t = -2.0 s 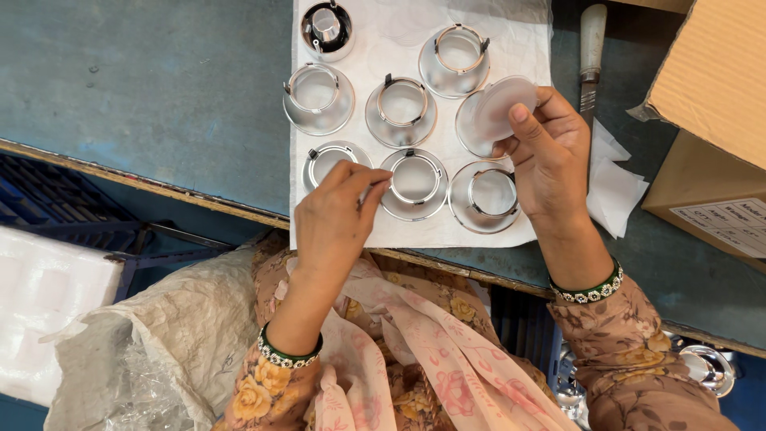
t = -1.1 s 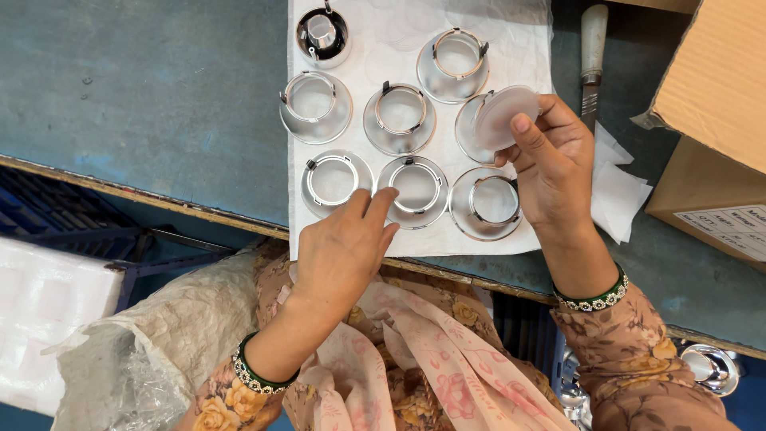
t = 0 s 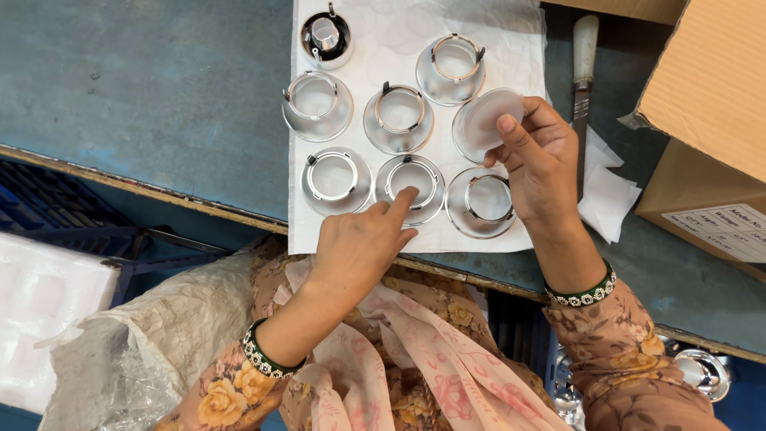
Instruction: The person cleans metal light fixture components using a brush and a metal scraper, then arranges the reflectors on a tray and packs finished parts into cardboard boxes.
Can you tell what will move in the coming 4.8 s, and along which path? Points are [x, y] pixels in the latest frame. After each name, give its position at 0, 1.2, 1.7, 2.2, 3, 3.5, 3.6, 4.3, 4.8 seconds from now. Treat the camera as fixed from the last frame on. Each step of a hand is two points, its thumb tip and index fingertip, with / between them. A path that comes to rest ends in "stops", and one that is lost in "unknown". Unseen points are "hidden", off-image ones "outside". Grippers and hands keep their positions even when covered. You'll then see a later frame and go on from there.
frosted plastic disc: hidden hidden [454, 132] [504, 153] [491, 187] [489, 187] [490, 187] [487, 180] [487, 180]
stack of frosted plastic discs: [492, 121] [428, 146] [396, 166] [420, 245] [421, 260] [418, 261] [419, 262] [411, 241] [412, 242]
left hand: [413, 235]/[410, 191] [424, 157]/[419, 128] [364, 149]/[395, 143] [444, 250]/[452, 231] [426, 233]/[450, 230] [424, 235]/[446, 232] [424, 236]/[447, 233] [400, 236]/[431, 206] [407, 246]/[423, 217]
right hand: [505, 116]/[501, 107] [468, 146]/[458, 133] [488, 121]/[483, 119] [530, 160]/[532, 148] [515, 201]/[514, 200] [514, 211]/[503, 197] [507, 215]/[503, 199] [425, 267]/[425, 217] [439, 235]/[442, 225]

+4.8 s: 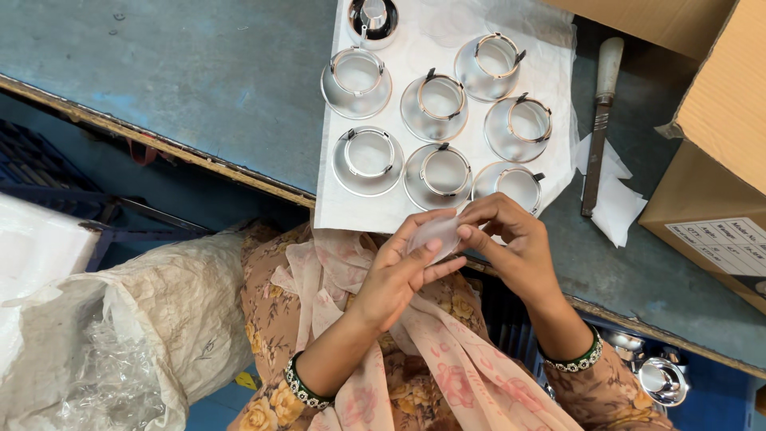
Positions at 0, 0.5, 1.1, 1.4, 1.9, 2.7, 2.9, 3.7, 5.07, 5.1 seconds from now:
frosted plastic disc: hidden [449, 218] [438, 188] [400, 128] [366, 151] stops
stack of frosted plastic discs: [436, 237] [409, 242] [334, 209] [303, 144] [321, 147] [318, 147] [318, 147] [372, 195] [322, 77] [323, 76]
left hand: [434, 239]/[448, 215] [420, 233]/[428, 216] [362, 192]/[367, 184] [319, 128]/[325, 117] [339, 140]/[339, 126] [337, 140]/[336, 125] [336, 140]/[336, 125] [349, 175]/[385, 156] [330, 69]/[326, 55] [330, 69]/[326, 55]
right hand: [461, 234]/[464, 225] [475, 214]/[470, 201] [457, 197]/[456, 179] [426, 125]/[424, 120] [387, 147]/[387, 145] [418, 126]/[389, 127] [424, 134]/[393, 135] [373, 189]/[370, 152] [366, 30]/[361, 31] [366, 29]/[360, 31]

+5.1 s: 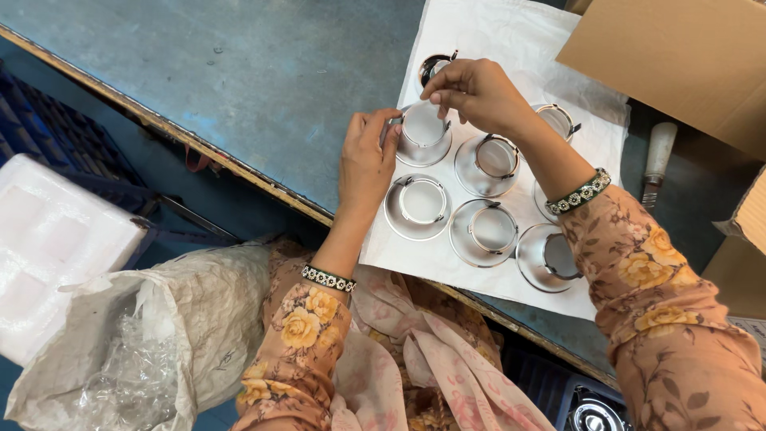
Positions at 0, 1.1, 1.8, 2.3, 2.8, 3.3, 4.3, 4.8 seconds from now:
frosted plastic disc: hidden hidden hidden [435, 145] [507, 132] [492, 152] [494, 157] [493, 159]
stack of frosted plastic discs: [389, 132] [386, 133] [364, 128] [419, 162] [350, 161] stops
left hand: [397, 127]/[396, 114] [393, 126]/[395, 115] [371, 114]/[373, 101] [398, 150]/[433, 127] [341, 148]/[348, 131] [358, 153]/[357, 139] stops
right hand: [434, 97]/[429, 97] [434, 144]/[429, 119] [437, 136]/[436, 104] [441, 152]/[441, 127] [519, 126]/[523, 115] [508, 141]/[520, 136] [544, 155]/[524, 146] [526, 179]/[497, 164]

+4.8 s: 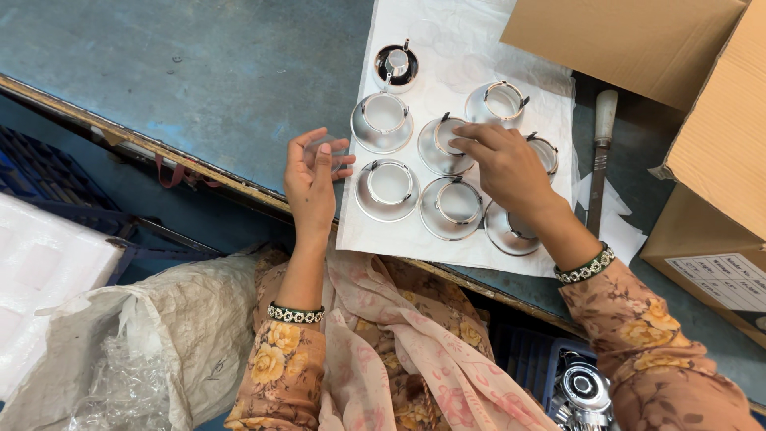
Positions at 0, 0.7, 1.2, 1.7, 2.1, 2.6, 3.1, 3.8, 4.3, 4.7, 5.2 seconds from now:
stack of frosted plastic discs: [318, 153] [328, 150] [445, 209] [502, 151] [512, 81] [502, 90] [498, 103] [497, 106] stops
left hand: [324, 145]/[325, 132] [325, 146]/[327, 126] [437, 214]/[432, 199] [347, 165]/[361, 160] [328, 160]/[327, 156] [328, 160]/[326, 157] [327, 160]/[326, 157] [327, 159]/[326, 157] [329, 161]/[329, 158] [332, 163]/[330, 160] [333, 166]/[332, 165]
right hand: [486, 153]/[457, 141] [504, 100]/[487, 87] [473, 212]/[459, 206] [525, 147]/[516, 144] [531, 75]/[528, 70] [517, 77]/[514, 74] [511, 78]/[503, 75] [510, 101]/[506, 82] [491, 140]/[500, 99] [490, 140]/[496, 103] [490, 141]/[508, 73]

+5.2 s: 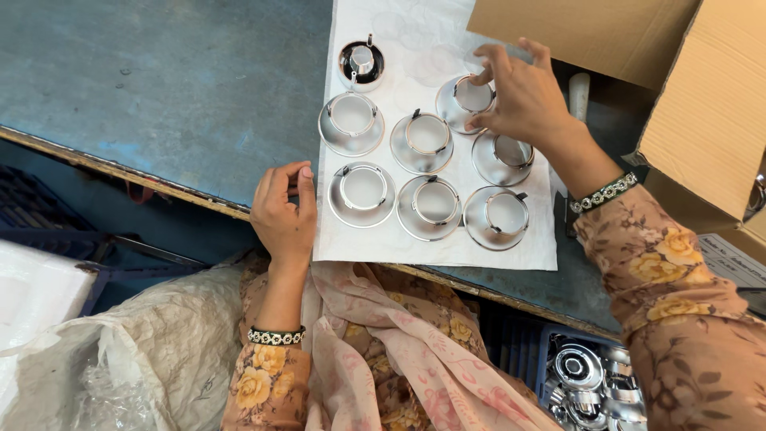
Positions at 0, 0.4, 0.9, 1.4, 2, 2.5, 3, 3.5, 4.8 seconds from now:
frosted plastic disc: hidden hidden hidden hidden [439, 55] [529, 92] [518, 136] [519, 129] [510, 146]
right hand: [470, 128]/[483, 56] [482, 131]/[488, 83] [465, 125]/[439, 119] [450, 130]/[433, 126] [432, 52]/[441, 34] [551, 89]/[549, 86] [545, 119]/[540, 114] [539, 136]/[543, 121] [529, 139]/[529, 131]

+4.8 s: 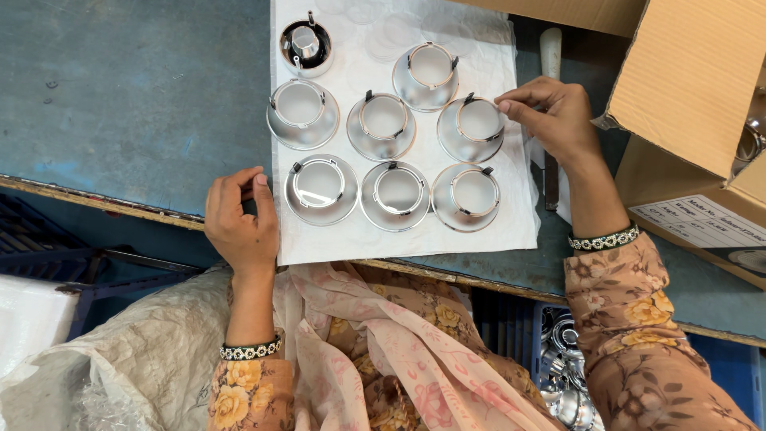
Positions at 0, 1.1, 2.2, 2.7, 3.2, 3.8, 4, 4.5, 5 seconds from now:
right hand: [501, 108]/[500, 99] [530, 104]/[509, 101] [496, 130]/[473, 133] [417, 112]/[402, 96] unknown

